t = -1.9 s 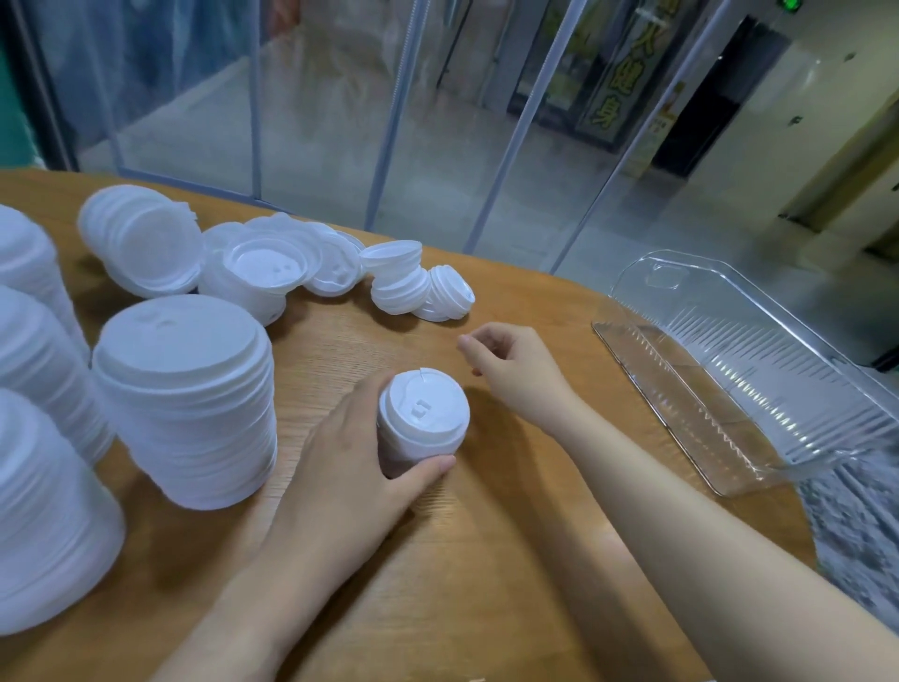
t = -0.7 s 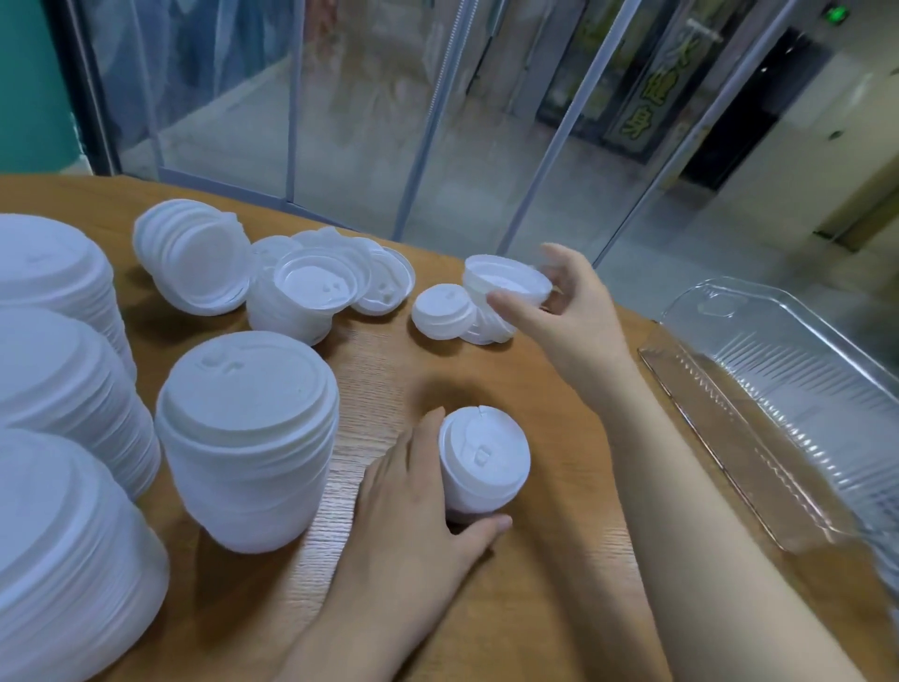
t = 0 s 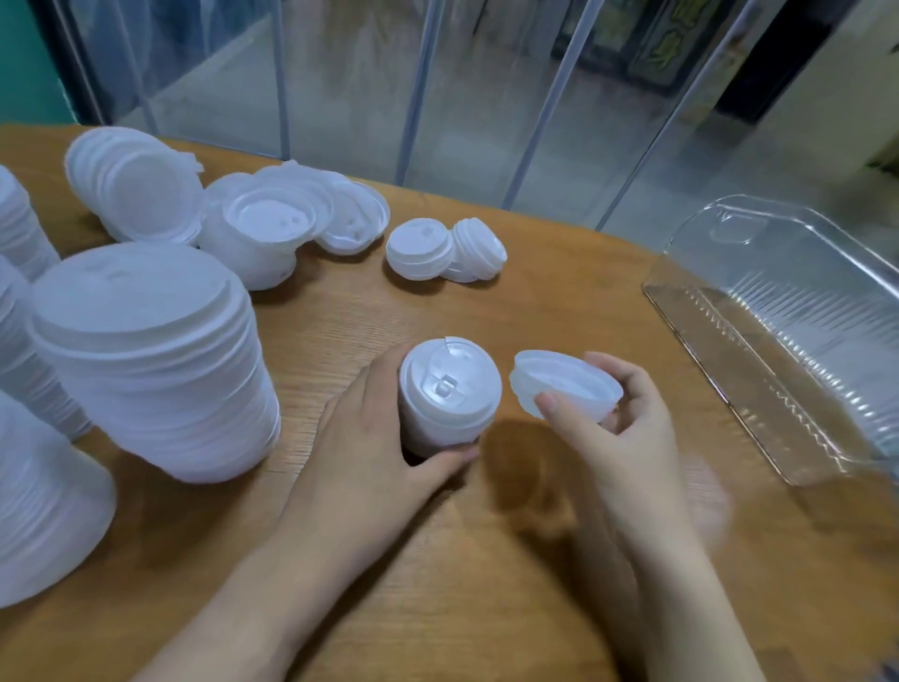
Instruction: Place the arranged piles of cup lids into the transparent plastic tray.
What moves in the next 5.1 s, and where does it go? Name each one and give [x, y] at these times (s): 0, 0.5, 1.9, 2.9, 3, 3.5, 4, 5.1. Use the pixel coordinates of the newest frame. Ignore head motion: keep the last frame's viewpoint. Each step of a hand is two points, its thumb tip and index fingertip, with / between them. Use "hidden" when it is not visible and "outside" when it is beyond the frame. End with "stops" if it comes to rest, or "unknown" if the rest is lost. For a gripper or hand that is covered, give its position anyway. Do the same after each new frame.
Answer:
white plastic cup lid: [565, 385] [570, 390] [460, 381] [460, 384] [459, 385] [460, 375] [455, 370] [441, 376]
white plastic cup lid: [480, 245] [480, 245] [480, 245] [480, 245] [480, 245] [480, 245] [480, 245] [520, 368]
left hand: [476, 456]/[432, 351] [481, 457]/[434, 356] [463, 458]/[434, 361] [482, 442]/[447, 355] [481, 443]/[445, 360] [496, 446]/[450, 343] [506, 464]/[444, 319] [499, 446]/[459, 345]
right hand: [532, 411]/[577, 363] [531, 404]/[592, 321] [419, 421]/[474, 331] [439, 412]/[466, 352] [437, 417]/[462, 354] [452, 408]/[478, 347] [468, 282]/[512, 244] [504, 435]/[529, 340]

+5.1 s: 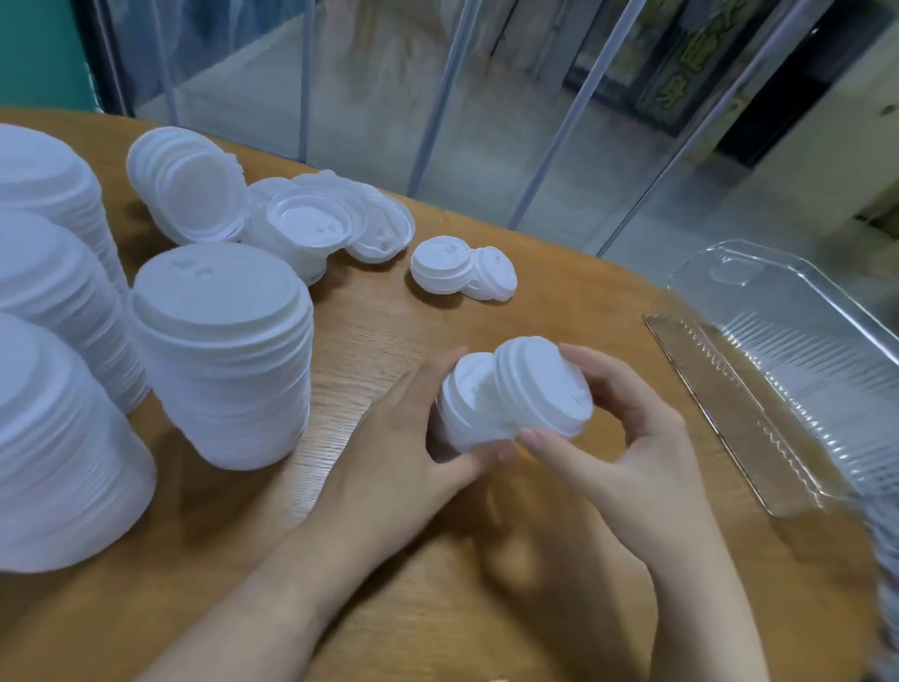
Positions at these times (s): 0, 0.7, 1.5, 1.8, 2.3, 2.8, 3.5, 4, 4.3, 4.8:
stack of white cup lids: [471, 411] [470, 411] [481, 406] [490, 404] [489, 405] stops
white plastic cup lid: [544, 385] [498, 387] [495, 384] [499, 381] [498, 391] [484, 391] hidden hidden hidden hidden
white plastic cup lid: [492, 270] [492, 270] [492, 270] [492, 270] [502, 262] [547, 320] [489, 372] [481, 382] [477, 377] [461, 358]
left hand: [517, 455]/[485, 359] [496, 452]/[471, 345] [515, 464]/[476, 356] [539, 471]/[478, 335] [528, 463]/[489, 356] [527, 466]/[496, 363] [505, 461]/[487, 362] [511, 458]/[482, 349] [528, 455]/[486, 347] [521, 463]/[474, 348]
right hand: [527, 445]/[552, 361] [468, 440]/[504, 359] [575, 347]/[559, 318] [492, 310]/[522, 269] [479, 275]/[508, 247] [513, 373]/[519, 322] [469, 414]/[485, 341] [467, 440]/[490, 346] [526, 358]/[513, 320] [412, 272]/[445, 215]

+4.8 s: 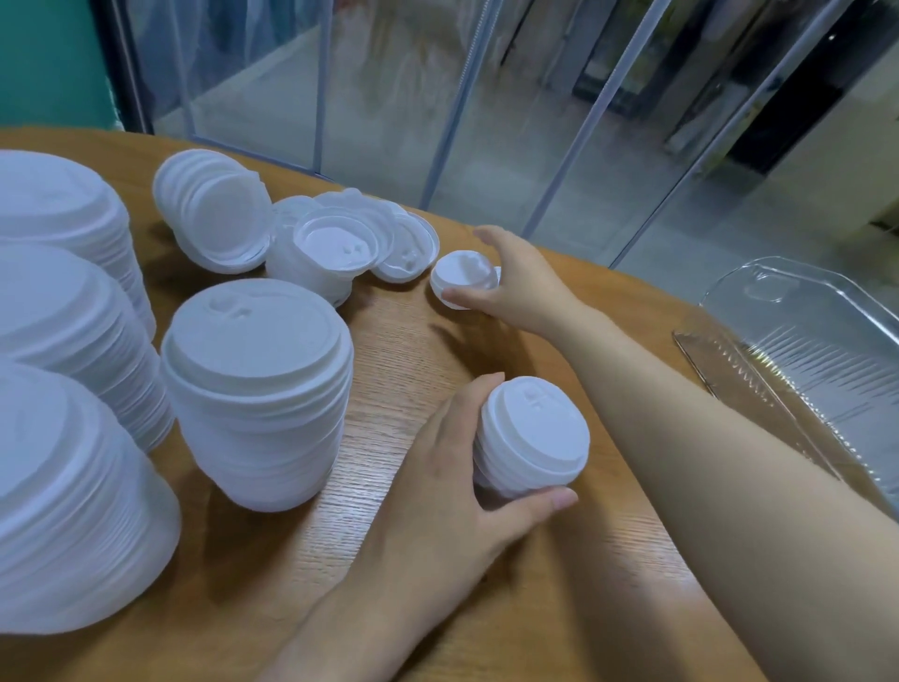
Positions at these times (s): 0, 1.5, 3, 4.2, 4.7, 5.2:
white plastic cup lid: [465, 274] [548, 427] [547, 425] hidden hidden hidden
white plastic cup lid: hidden [476, 291] [462, 281] [556, 422] [556, 429] [552, 429]
left hand: [569, 509]/[515, 382] [560, 505]/[530, 392] [580, 507]/[524, 380] [579, 509]/[540, 390] [575, 506]/[538, 391] [566, 505]/[530, 391]
right hand: [440, 294]/[472, 233] [536, 459]/[539, 388] [485, 305]/[477, 305] [612, 418]/[592, 424] [557, 475]/[569, 396] [536, 474]/[555, 387]

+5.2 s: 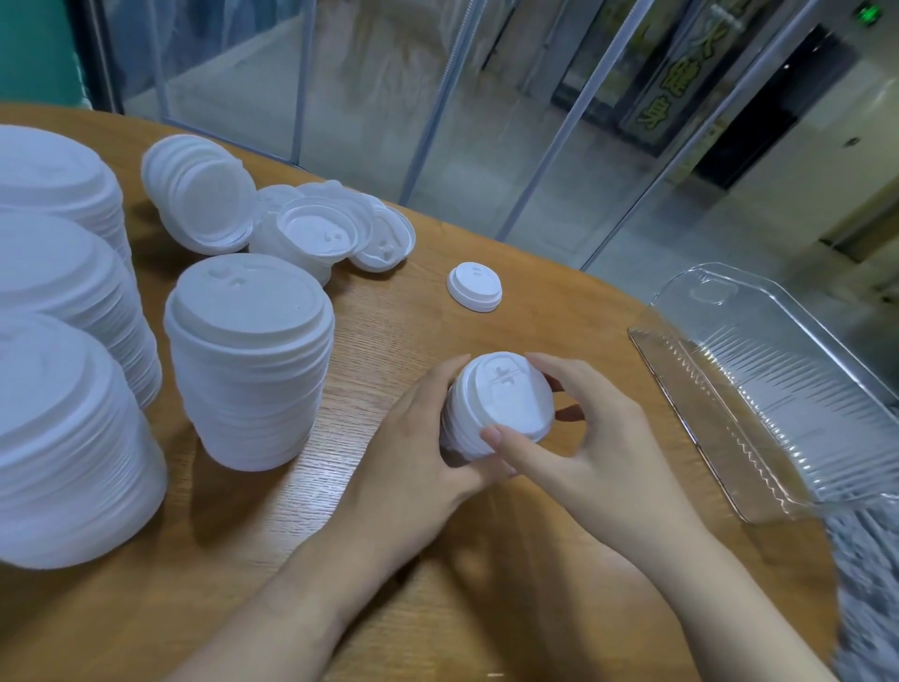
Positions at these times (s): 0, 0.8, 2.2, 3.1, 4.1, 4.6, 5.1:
white plastic cup lid: [475, 284] [475, 284] [489, 266] [517, 394] [508, 402] [512, 400] [512, 395]
left hand: [519, 465]/[490, 367] [515, 470]/[484, 370] [533, 471]/[497, 363] [536, 466]/[505, 364] [525, 468]/[503, 370] [528, 476]/[494, 350] [542, 481]/[498, 349]
right hand: [491, 433]/[512, 363] [487, 431]/[505, 370] [475, 276]/[503, 244] [517, 439]/[514, 366] [511, 416]/[506, 377] [530, 294]/[528, 299] [455, 289]/[484, 255]

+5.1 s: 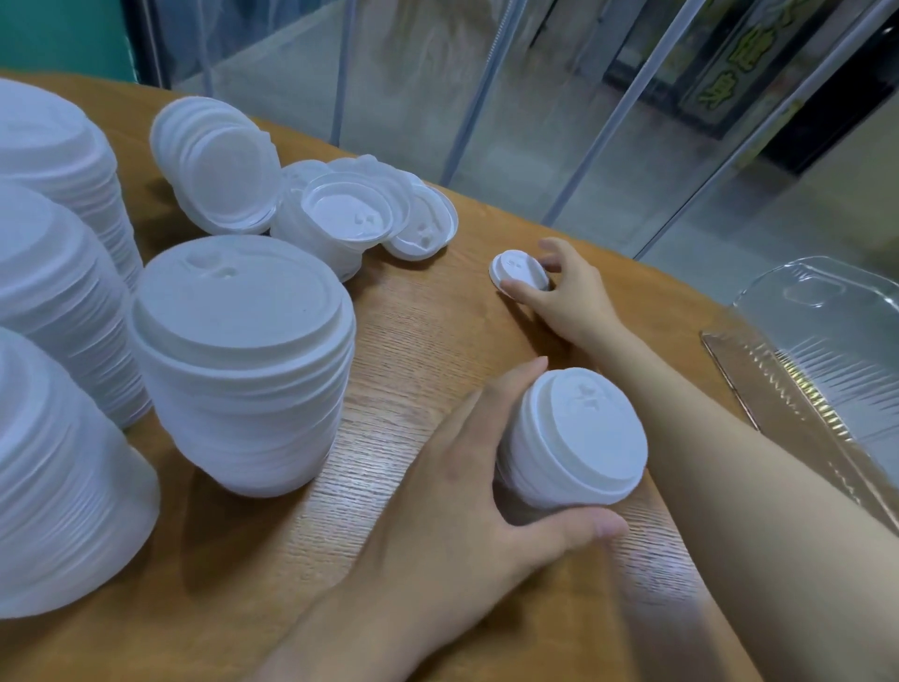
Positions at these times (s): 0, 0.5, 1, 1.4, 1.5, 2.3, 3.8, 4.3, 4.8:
stack of white cup lids: [563, 447] [564, 446] [566, 445] [552, 445] [553, 444] [564, 447] [536, 443] [551, 432] [541, 437]
white plastic cup lid: [518, 274] [665, 355] [616, 428] [592, 429] [592, 428] [595, 427] hidden hidden hidden
white plastic cup lid: [347, 210] [347, 210] [347, 210] [347, 210] [347, 210] [347, 210] [682, 379] [602, 401] [579, 422]
left hand: [620, 545]/[565, 366] [624, 534]/[568, 375] [623, 523]/[563, 369] [611, 521]/[560, 375] [612, 522]/[562, 374] [605, 550]/[531, 368] [552, 526]/[524, 398] [551, 520]/[518, 394] [554, 518]/[519, 401]
right hand: [501, 282]/[536, 243] [680, 377]/[656, 319] [602, 470]/[608, 381] [581, 470]/[585, 380] [585, 465]/[585, 381] [479, 254]/[487, 222] [754, 357]/[689, 346] [641, 385]/[613, 385] [554, 470]/[586, 351]

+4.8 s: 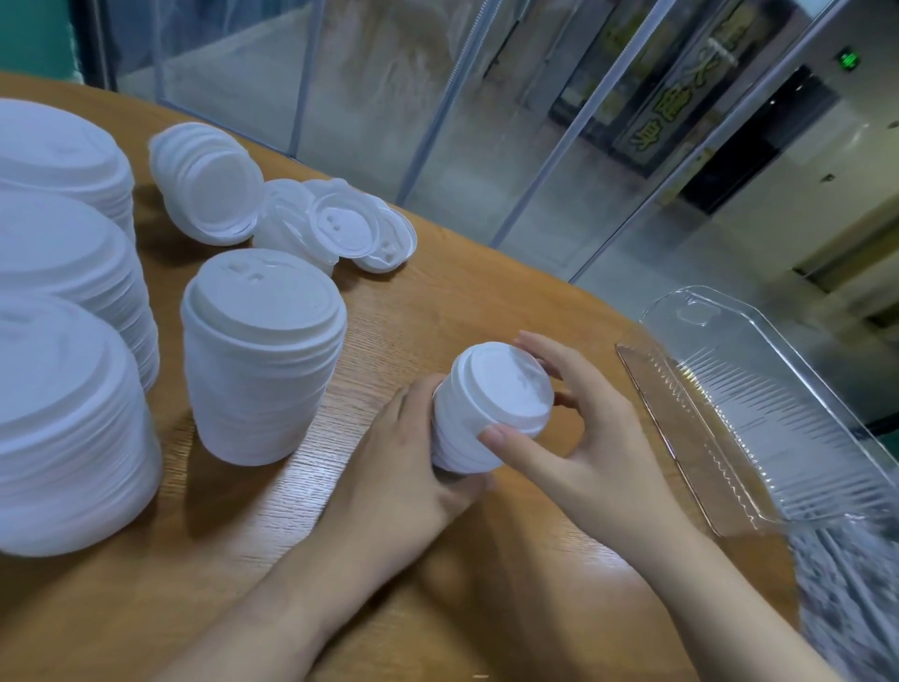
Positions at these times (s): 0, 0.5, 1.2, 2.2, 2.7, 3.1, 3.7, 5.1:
stack of white cup lids: [482, 415] [474, 411] [431, 383] [417, 393] [432, 390] [431, 390] [431, 388] [426, 368]
white plastic cup lid: [504, 387] [495, 385] [449, 351] hidden hidden hidden hidden hidden
white plastic cup lid: [346, 225] [346, 225] [350, 225] [521, 327] [471, 350] [462, 348] [466, 343] [448, 337]
left hand: [491, 478]/[465, 387] [482, 473]/[453, 379] [453, 451]/[398, 347] [440, 452]/[397, 362] [444, 454]/[405, 363] [443, 454]/[403, 362] [443, 446]/[398, 361] [432, 420]/[384, 336]
right hand: [489, 429]/[515, 347] [480, 435]/[498, 349] [373, 273]/[366, 251] [536, 358]/[536, 361] [502, 338]/[501, 371] [505, 329]/[505, 363] [432, 386]/[471, 310] [345, 260]/[344, 258]

